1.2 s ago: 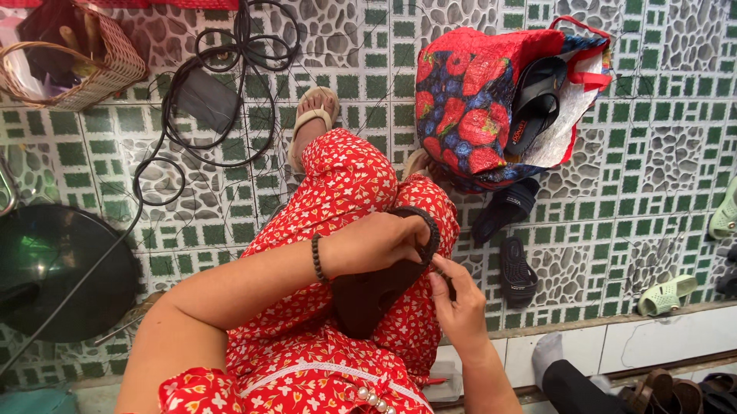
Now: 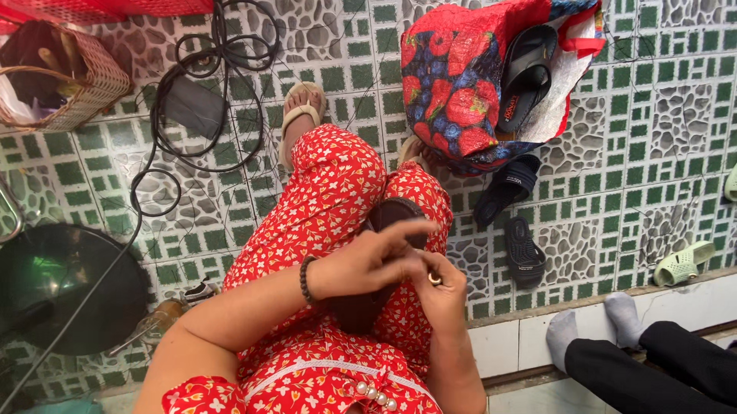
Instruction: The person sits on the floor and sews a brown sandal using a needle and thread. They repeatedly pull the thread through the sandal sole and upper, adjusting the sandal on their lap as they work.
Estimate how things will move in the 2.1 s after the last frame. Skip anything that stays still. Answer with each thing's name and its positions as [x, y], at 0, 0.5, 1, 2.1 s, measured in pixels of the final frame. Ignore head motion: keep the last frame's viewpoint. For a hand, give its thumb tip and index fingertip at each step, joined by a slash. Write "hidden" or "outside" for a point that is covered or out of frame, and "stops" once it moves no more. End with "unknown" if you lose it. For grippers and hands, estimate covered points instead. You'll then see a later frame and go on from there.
sewing needle with handle: [434, 277] [448, 278] [463, 278] hidden
left hand: [409, 260]/[424, 213] [324, 161]/[338, 136] [448, 217]/[461, 215] [407, 226]/[421, 212]
right hand: [416, 264]/[416, 256] [567, 293]/[575, 288] [456, 275]/[432, 278] [441, 260]/[428, 242]

